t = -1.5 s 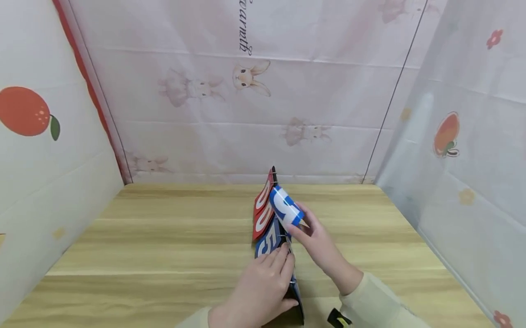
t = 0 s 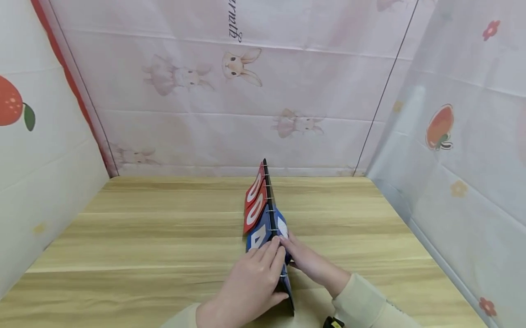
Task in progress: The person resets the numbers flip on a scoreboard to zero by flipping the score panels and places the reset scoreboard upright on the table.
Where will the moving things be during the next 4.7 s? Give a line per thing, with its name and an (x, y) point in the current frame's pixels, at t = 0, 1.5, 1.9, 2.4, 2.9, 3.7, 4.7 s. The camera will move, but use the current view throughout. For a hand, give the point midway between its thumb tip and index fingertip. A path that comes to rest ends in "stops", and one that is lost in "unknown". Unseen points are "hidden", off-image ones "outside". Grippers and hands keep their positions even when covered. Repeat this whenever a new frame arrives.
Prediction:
right hand: (277, 228) (249, 221) (278, 216) (279, 232) (295, 221) (261, 213) (295, 211)

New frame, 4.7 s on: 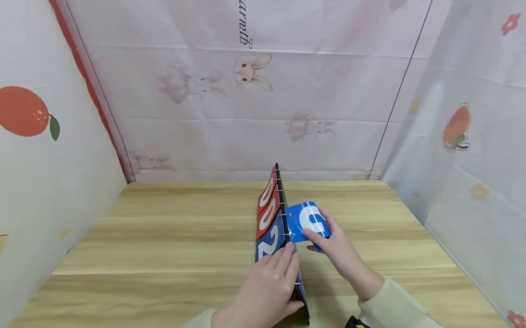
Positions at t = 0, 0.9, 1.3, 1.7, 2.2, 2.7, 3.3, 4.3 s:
right hand: (307, 216) (274, 215) (270, 225) (292, 232) (303, 227) (301, 216) (282, 216) (294, 263)

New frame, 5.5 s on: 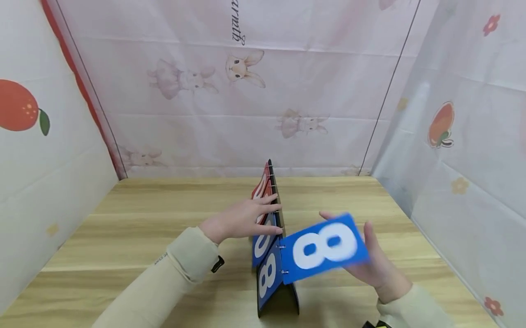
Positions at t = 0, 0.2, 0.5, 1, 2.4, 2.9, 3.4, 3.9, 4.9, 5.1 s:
right hand: (334, 217) (302, 239) (263, 279) (264, 277) (290, 268) (300, 275) (285, 270) (261, 281) (289, 273) (305, 272)

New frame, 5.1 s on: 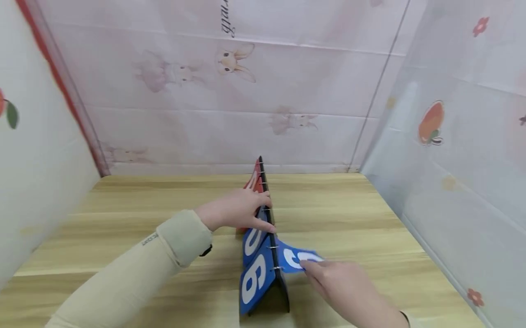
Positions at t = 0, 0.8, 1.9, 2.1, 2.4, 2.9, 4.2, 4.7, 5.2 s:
right hand: (298, 271) (253, 283) (287, 267) (294, 262) (258, 264) (243, 291) (276, 260) (251, 282) (259, 267)

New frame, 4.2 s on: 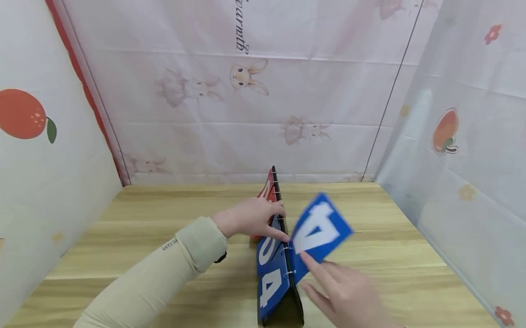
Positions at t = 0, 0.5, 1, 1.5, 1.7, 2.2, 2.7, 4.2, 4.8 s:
right hand: (293, 269) (266, 292) (275, 277) (294, 273) (306, 276) (291, 269) (274, 272) (301, 277) (283, 263)

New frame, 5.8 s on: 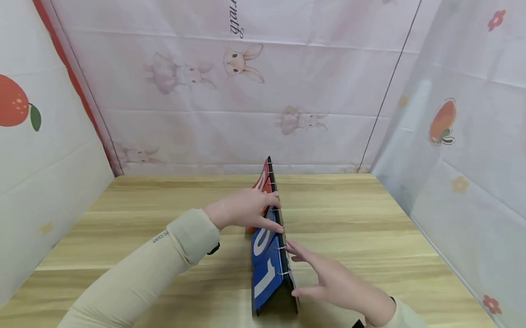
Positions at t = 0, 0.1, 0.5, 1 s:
right hand: (284, 264) (286, 268) (302, 270) (255, 276)

